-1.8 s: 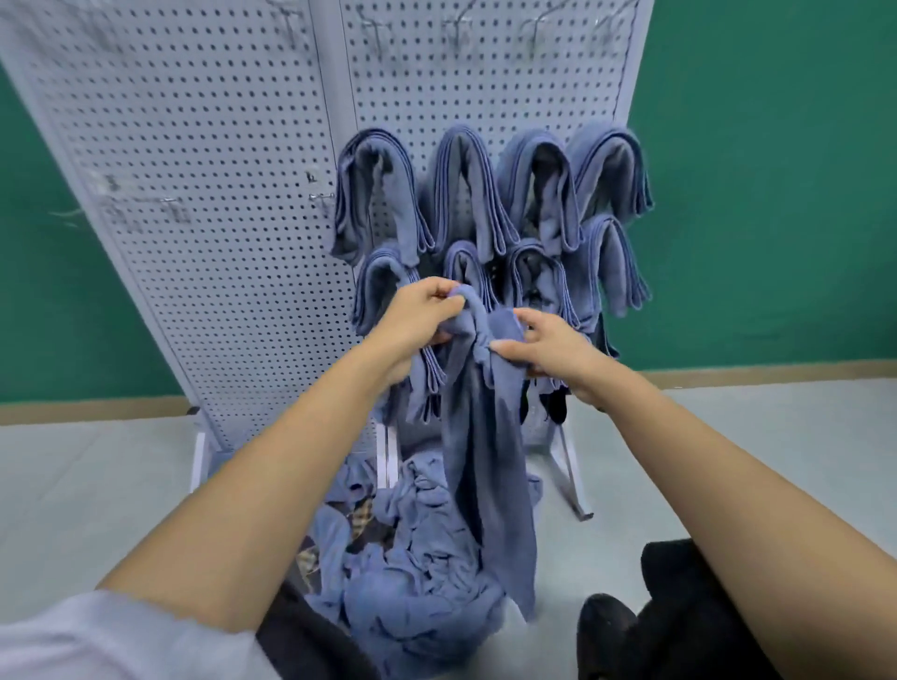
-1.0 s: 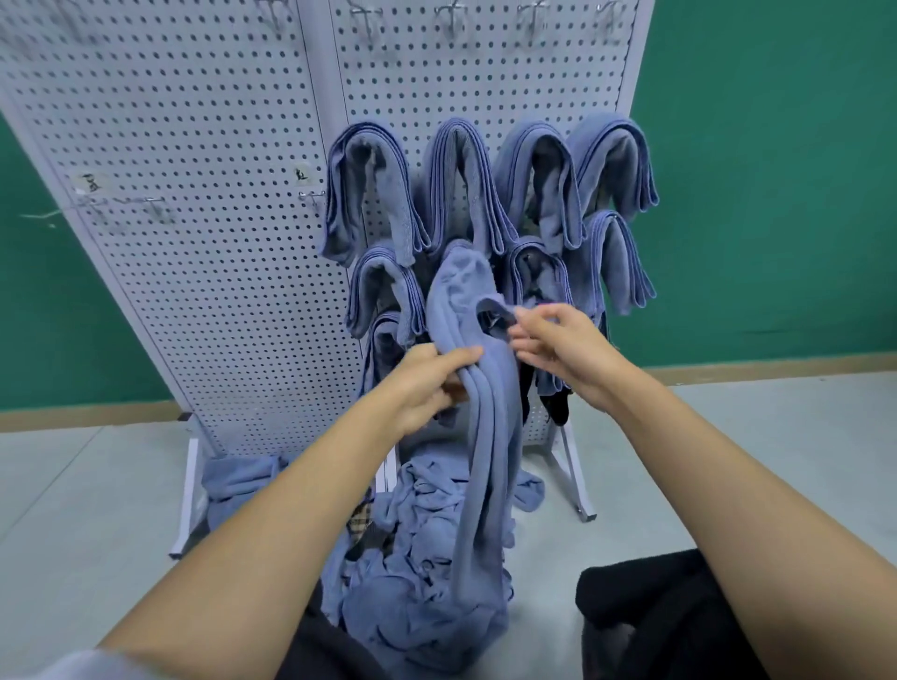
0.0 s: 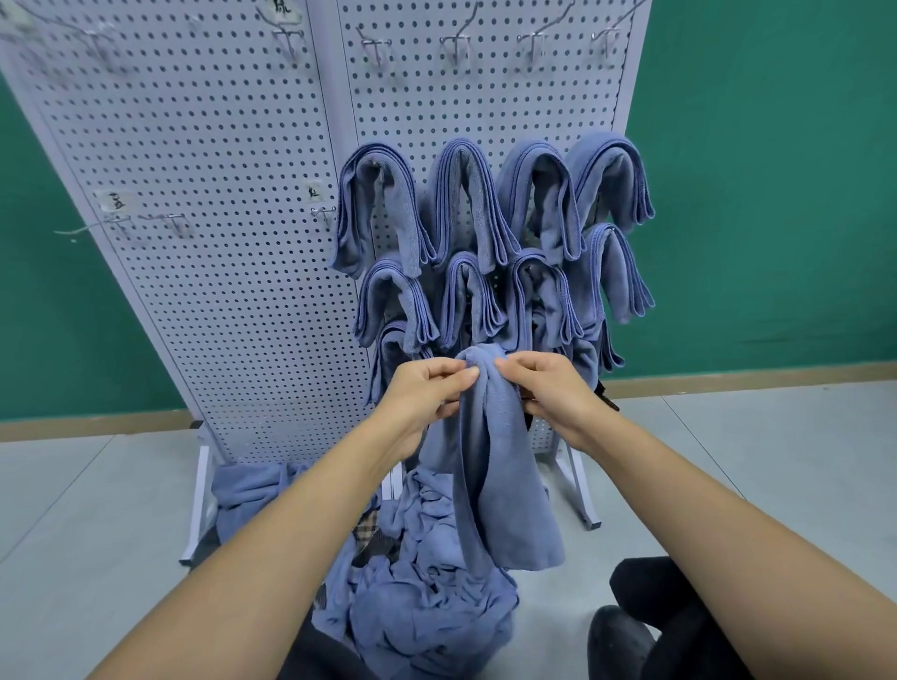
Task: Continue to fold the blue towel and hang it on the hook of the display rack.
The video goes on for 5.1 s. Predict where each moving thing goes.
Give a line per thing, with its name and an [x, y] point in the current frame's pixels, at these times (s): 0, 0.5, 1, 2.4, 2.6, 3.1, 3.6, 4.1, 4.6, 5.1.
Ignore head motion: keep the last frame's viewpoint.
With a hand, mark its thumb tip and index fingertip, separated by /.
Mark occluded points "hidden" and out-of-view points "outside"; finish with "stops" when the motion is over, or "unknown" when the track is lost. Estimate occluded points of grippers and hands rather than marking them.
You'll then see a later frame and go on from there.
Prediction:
blue towel: [500, 456] [466, 422] [451, 418] [452, 425] [456, 421] [464, 455] [445, 434] [475, 438] [473, 421] [537, 427]
left hand: [478, 371]/[479, 371] [387, 335]/[395, 337] [331, 343]/[339, 344] [329, 352]/[331, 365] [339, 355]/[344, 364] [461, 353]/[463, 351] [451, 350]/[460, 348] [417, 346]/[427, 339] [468, 345]/[480, 341] [473, 380]/[466, 379]
right hand: [491, 361]/[486, 379] [566, 355]/[566, 372] [564, 343]/[563, 343] [568, 342]/[575, 352] [556, 341]/[574, 354] [471, 356]/[476, 353] [495, 365]/[494, 340] [493, 348]/[516, 346] [492, 374]/[508, 376] [513, 321]/[525, 334]

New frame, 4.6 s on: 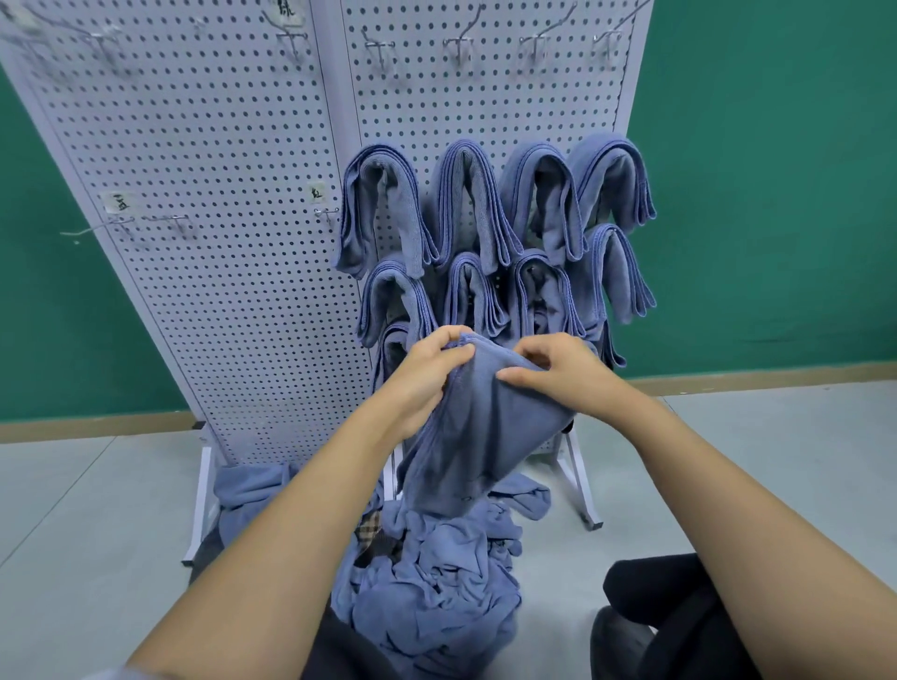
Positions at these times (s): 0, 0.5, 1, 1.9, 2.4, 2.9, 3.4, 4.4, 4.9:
blue towel: [476, 421] [541, 426] [555, 306] [480, 392] [465, 340] [460, 334] [470, 314] [607, 188] [651, 144]
left hand: [472, 345]/[483, 341] [477, 381]/[469, 379] [466, 384]/[478, 389] [369, 380]/[373, 391] [342, 346]/[346, 326] [307, 313]/[317, 318] [345, 373]/[368, 342] [531, 203]/[543, 172] [645, 121]/[641, 113]
right hand: [495, 374]/[511, 376] [516, 321]/[528, 335] [629, 180]/[632, 209] [584, 335]/[577, 361] [584, 333]/[567, 316] [596, 318]/[583, 313] [564, 253]/[559, 239] [706, 171]/[693, 164] [674, 170]/[670, 128]

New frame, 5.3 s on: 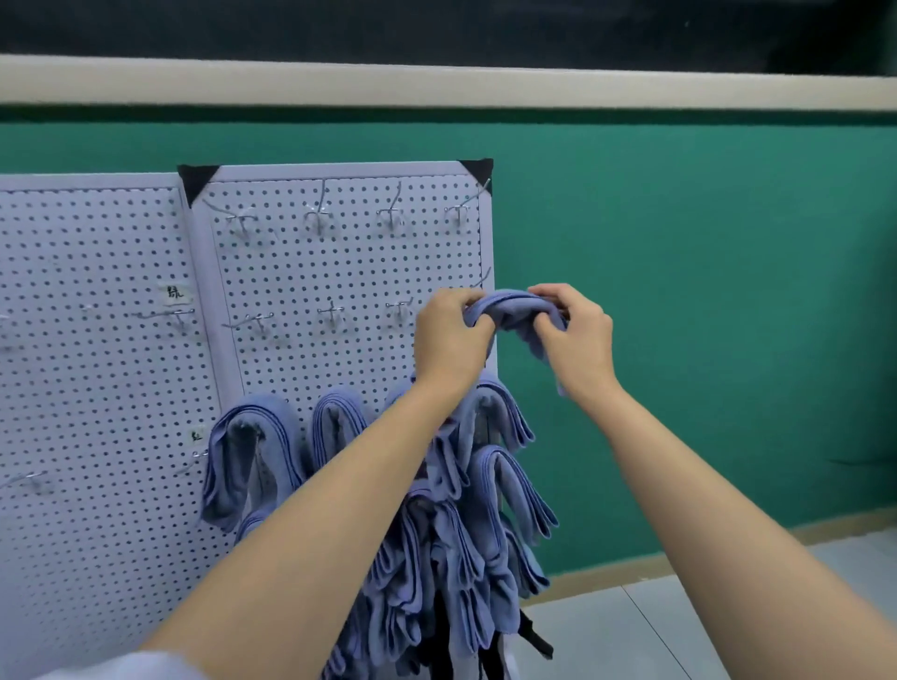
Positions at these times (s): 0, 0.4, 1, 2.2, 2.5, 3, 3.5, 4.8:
blue towel: [513, 314] [498, 244] [482, 301] hidden hidden hidden hidden [424, 381]
left hand: [477, 323]/[493, 316] [464, 242]/[485, 238] [470, 306]/[463, 283] outside outside outside outside [316, 675]/outside
right hand: [544, 322]/[526, 296] [529, 252]/[515, 232] [495, 312]/[496, 288] outside outside outside outside [363, 621]/[361, 613]

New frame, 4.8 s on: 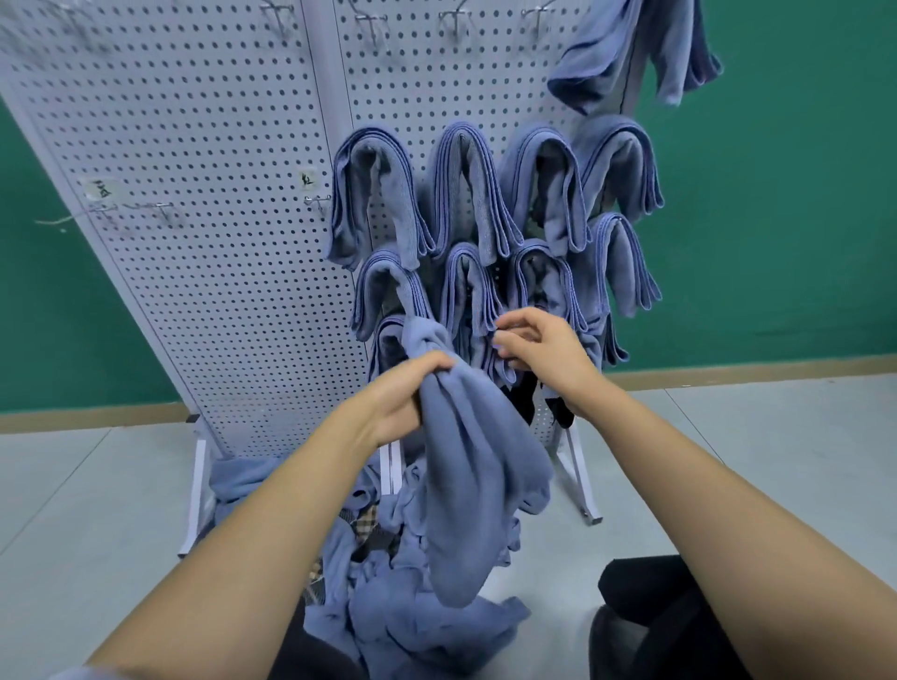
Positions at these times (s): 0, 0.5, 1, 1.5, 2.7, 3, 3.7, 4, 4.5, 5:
blue towel: [474, 449] [440, 376] [460, 400] [448, 408] [455, 417] [448, 411] [460, 444] [454, 449] [442, 408] [468, 420]
left hand: [463, 365]/[472, 371] [417, 300]/[424, 306] [352, 322]/[349, 336] [331, 337]/[338, 340] [335, 371]/[335, 357] [324, 339]/[327, 343] [443, 354]/[440, 348] [450, 344]/[445, 345] [424, 332]/[438, 323] [428, 339]/[437, 332]
right hand: [497, 336]/[495, 329] [496, 355]/[483, 379] [568, 298]/[559, 300] [574, 326]/[566, 325] [574, 355]/[568, 340] [570, 330]/[576, 341] [462, 352]/[471, 351] [460, 356]/[457, 351] [480, 383]/[503, 343] [497, 352]/[509, 326]

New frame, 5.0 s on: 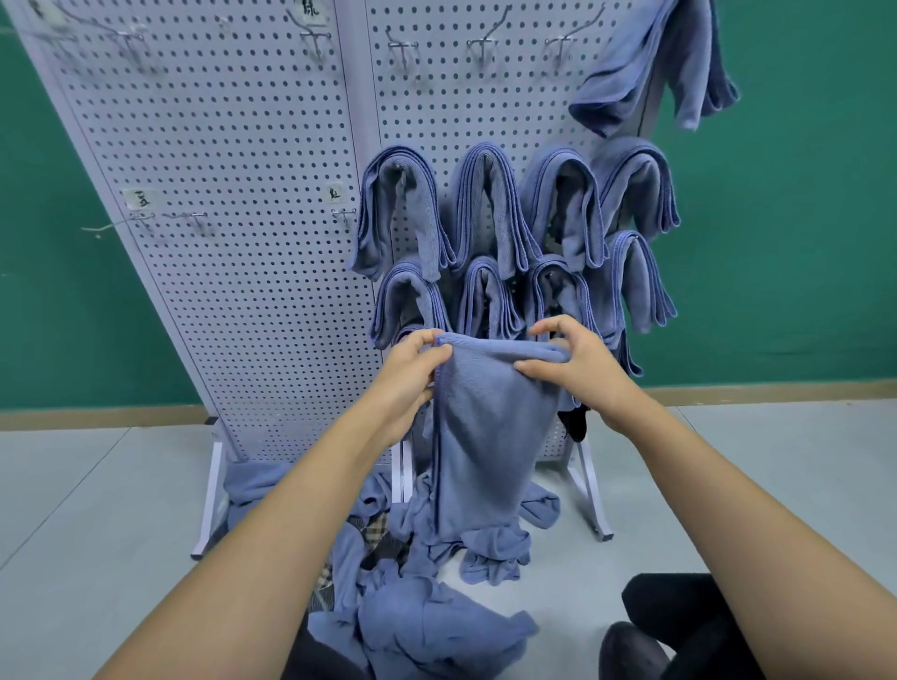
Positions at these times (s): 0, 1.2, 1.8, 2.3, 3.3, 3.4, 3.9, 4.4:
blue towel: [488, 428] [538, 304] [497, 346] [477, 243] [518, 238] [549, 237] [553, 159] [564, 205]
left hand: [449, 348]/[458, 342] [472, 389]/[495, 412] [382, 326]/[396, 329] [333, 261]/[346, 232] [399, 313]/[415, 297] [419, 304]/[435, 286] [547, 259]/[491, 184] [485, 198]/[491, 177]
right hand: [516, 363]/[527, 338] [589, 164]/[587, 195] [602, 328]/[590, 337] [613, 260]/[591, 252] [616, 156]/[612, 139] [597, 131]/[596, 119] [587, 74]/[591, 71] [654, 219]/[643, 213]

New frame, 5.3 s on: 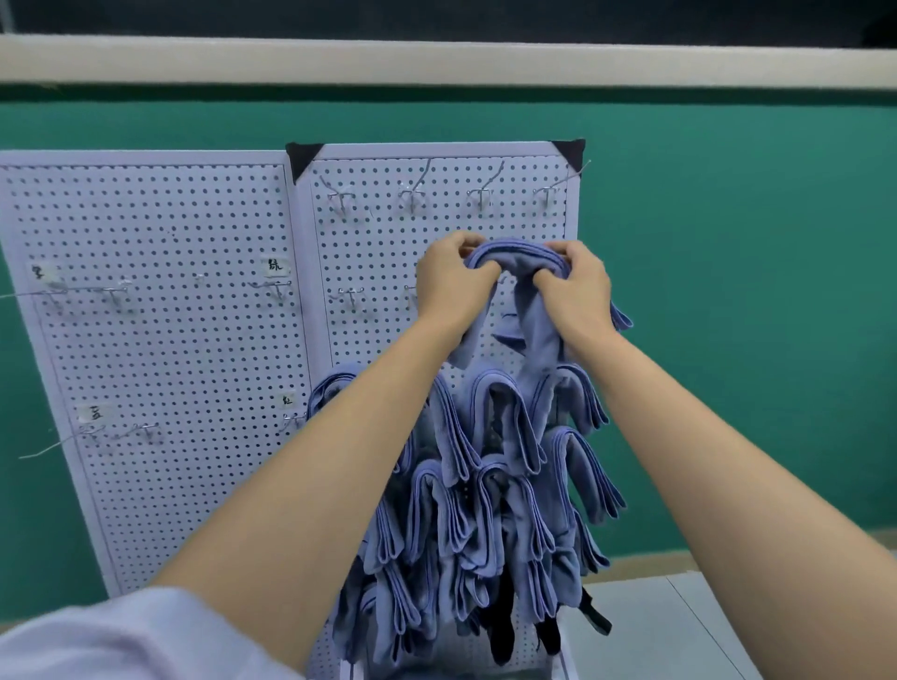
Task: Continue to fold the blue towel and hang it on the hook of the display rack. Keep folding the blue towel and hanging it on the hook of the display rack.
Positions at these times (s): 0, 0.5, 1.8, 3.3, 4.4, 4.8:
blue towel: [516, 278] [500, 298] [492, 338] stops
left hand: [492, 260]/[491, 246] [472, 292]/[479, 272] [387, 650]/[390, 640] [415, 677]/outside outside [382, 575]/[393, 581]
right hand: [546, 271]/[540, 247] [523, 300]/[514, 280] [466, 663]/[468, 640] outside [439, 604]/[429, 596] [467, 599]/[469, 616]

